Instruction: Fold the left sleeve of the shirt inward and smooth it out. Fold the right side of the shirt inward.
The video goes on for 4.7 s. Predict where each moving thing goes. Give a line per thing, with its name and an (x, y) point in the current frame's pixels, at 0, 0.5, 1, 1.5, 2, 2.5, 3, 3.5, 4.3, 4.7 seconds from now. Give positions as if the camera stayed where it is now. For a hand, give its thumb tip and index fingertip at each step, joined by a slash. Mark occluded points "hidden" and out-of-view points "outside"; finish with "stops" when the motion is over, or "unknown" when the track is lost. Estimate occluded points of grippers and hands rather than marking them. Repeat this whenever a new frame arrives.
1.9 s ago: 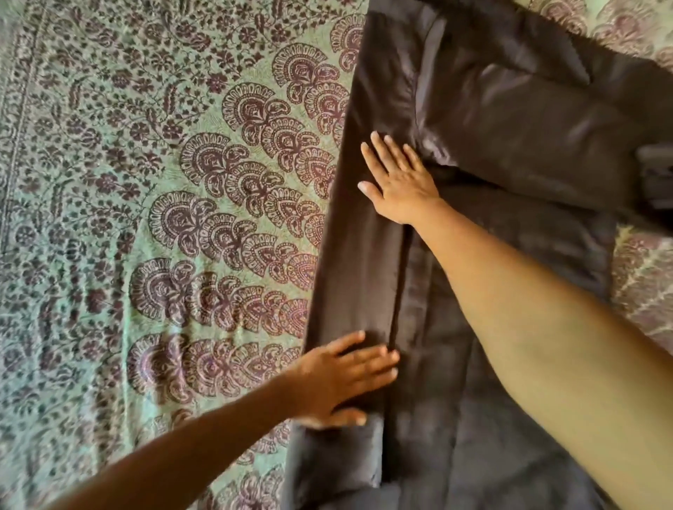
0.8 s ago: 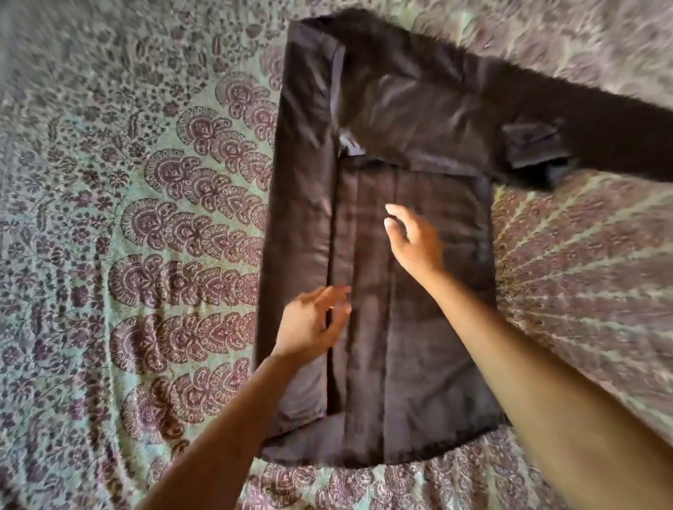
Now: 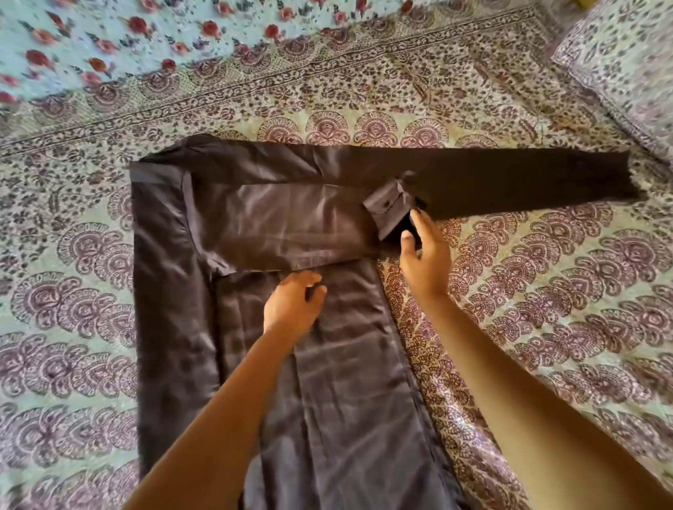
dark brown long-sleeved shirt: (273, 300) (274, 328) (298, 339) (297, 338) (302, 330) (295, 329) (303, 309) (312, 295) (312, 300) (307, 305)
left hand: (322, 284)/(320, 277) (174, 304)/(243, 292) outside outside outside (165, 440)/(158, 434) (168, 208)/(158, 212) (158, 191)/(140, 188) (157, 191)/(137, 187) (159, 217)/(144, 214)
right hand: (405, 232)/(412, 215) (253, 376)/(246, 351) (256, 428)/(262, 420) (230, 439)/(250, 424) (241, 439)/(255, 435) (237, 366)/(250, 347) (186, 270)/(195, 243) (180, 272)/(184, 247) (191, 264)/(199, 243) (197, 313)/(212, 276)

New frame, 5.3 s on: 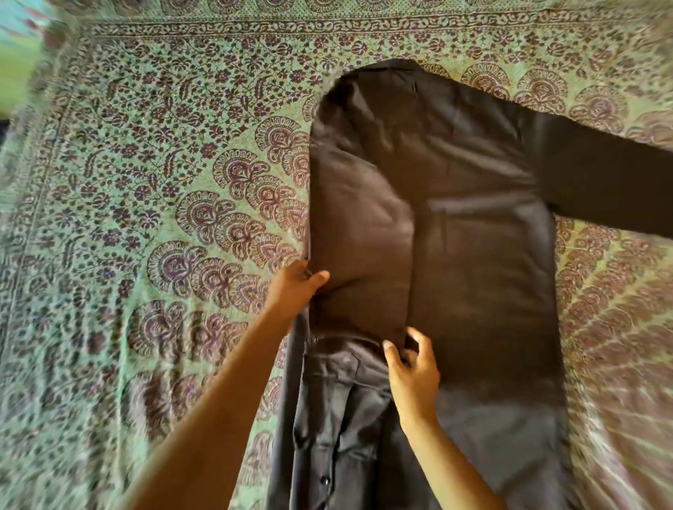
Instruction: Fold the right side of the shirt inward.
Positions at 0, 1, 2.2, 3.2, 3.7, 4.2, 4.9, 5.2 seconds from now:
dark brown long-sleeved shirt: (431, 284) (425, 277) (435, 261) (442, 257) (438, 260) (443, 263) (438, 270) (439, 276)
left hand: (335, 273)/(324, 275) (301, 457)/(287, 460) (335, 92)/(329, 90) (345, 84)/(333, 72) (337, 97)/(341, 77) (366, 141)/(366, 111) (362, 229)/(363, 200) (353, 260)/(359, 244)
right hand: (385, 343)/(401, 330) (355, 455)/(380, 478) (368, 151)/(377, 137) (364, 162)/(374, 143) (336, 211)/(348, 185) (401, 193)/(416, 208) (406, 262)/(435, 245) (382, 246)/(375, 225)

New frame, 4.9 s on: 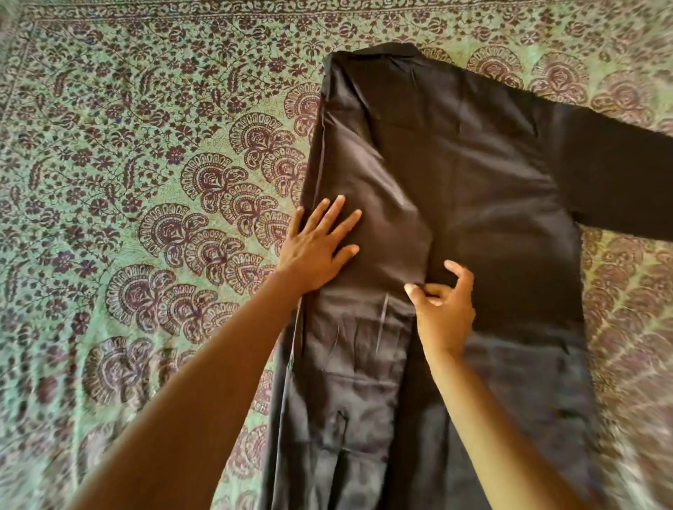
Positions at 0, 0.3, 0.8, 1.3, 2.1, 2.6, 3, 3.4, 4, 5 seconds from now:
dark brown long-sleeved shirt: (442, 284) (437, 298) stops
left hand: (356, 247)/(356, 212) (346, 287)/(353, 265) (325, 476)/(343, 428) outside (353, 346)/(360, 313) (347, 288)/(340, 252) (348, 288)/(340, 251) (349, 290)/(342, 252) (349, 290)/(342, 251) (506, 401)/(489, 345)
right hand: (408, 286)/(442, 265) (381, 270)/(371, 245) (326, 321)/(318, 281) (328, 338)/(324, 292) (365, 288)/(366, 256) (390, 206)/(414, 176) (319, 201)/(314, 170) (322, 140)/(329, 108) (319, 109)/(327, 79) (588, 349)/(593, 300)

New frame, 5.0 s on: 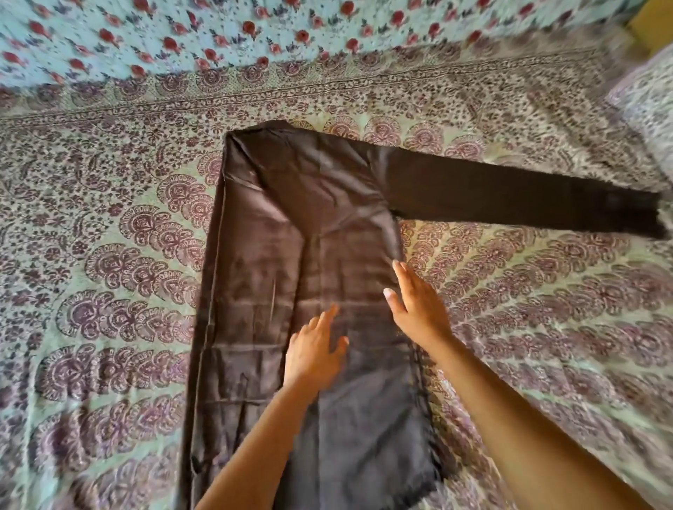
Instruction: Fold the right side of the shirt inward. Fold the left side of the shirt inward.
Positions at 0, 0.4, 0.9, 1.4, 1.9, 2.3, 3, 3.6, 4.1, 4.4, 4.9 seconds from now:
dark brown long-sleeved shirt: (310, 300) (310, 300) (308, 307) (284, 321) (277, 329) (282, 321) (311, 277) (334, 282) (284, 303) (262, 292) (261, 291)
left hand: (345, 334)/(335, 301) (414, 420)/(393, 405) (394, 430)/(384, 406) (324, 487)/(340, 454) (316, 489)/(321, 460) (311, 415)/(308, 403) (447, 271)/(443, 261) (437, 219)/(440, 220) (224, 219)/(220, 208) (32, 221)/(17, 207) (94, 266)/(92, 249)
right hand: (384, 288)/(395, 261) (411, 319)/(413, 290) (390, 279)/(403, 256) (319, 273)/(304, 245) (284, 293)/(286, 253) (374, 274)/(373, 256) (559, 229)/(558, 232) (499, 180)/(486, 186) (315, 265)/(311, 224) (278, 242)/(286, 208) (169, 268)/(173, 234)

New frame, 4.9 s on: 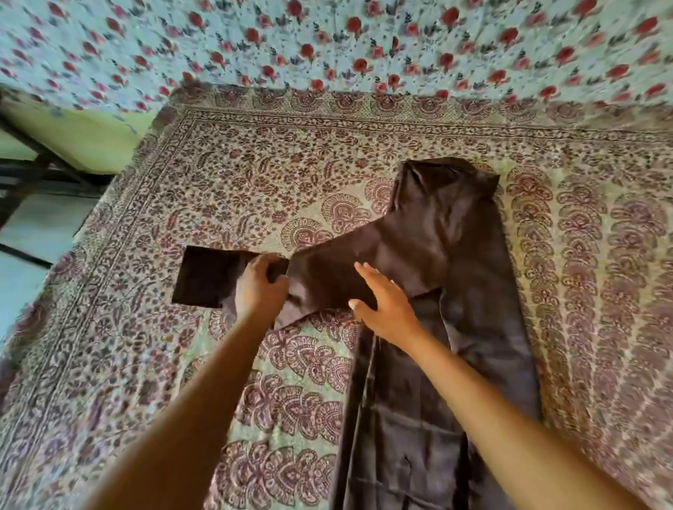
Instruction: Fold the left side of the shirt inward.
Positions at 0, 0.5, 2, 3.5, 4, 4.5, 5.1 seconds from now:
dark brown long-sleeved shirt: (442, 352) (443, 336) (431, 321) (424, 339) stops
left hand: (281, 277)/(279, 257) (421, 218)/(420, 210) (461, 184)/(458, 177) (463, 509)/(492, 493) outside/(513, 485) outside/(518, 472) outside/(466, 490)
right hand: (349, 298)/(356, 261) (478, 244)/(481, 223) (482, 208)/(484, 188) (474, 267)/(470, 239) (480, 334)/(477, 302) (489, 376)/(491, 340) (488, 360)/(498, 330)

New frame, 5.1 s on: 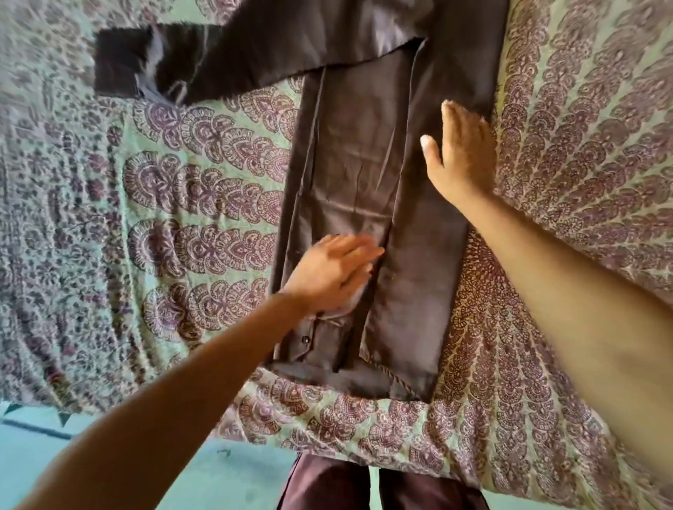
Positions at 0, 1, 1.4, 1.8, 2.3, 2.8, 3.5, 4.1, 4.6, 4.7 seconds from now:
dark brown long-sleeved shirt: (389, 147) (414, 137) (384, 160) (372, 167) (377, 157) (378, 149) (381, 155) (384, 135) stops
left hand: (369, 263)/(380, 247) (149, 57)/(128, 46) (371, 170)/(389, 150) (371, 320)/(390, 308) (356, 286)/(354, 291) (347, 325)/(351, 315) (342, 299)/(345, 300) (383, 160)/(388, 149) (431, 41)/(442, 10) (427, 1)/outside
right hand: (427, 136)/(448, 103) (268, 60)/(281, 30) (413, 38)/(417, 58) (451, 209)/(448, 194) (443, 234)/(445, 251) (430, 236)/(441, 245) (430, 249)/(453, 245) (423, 196)/(432, 175) (417, 141)/(446, 107) (416, 143)/(446, 108)

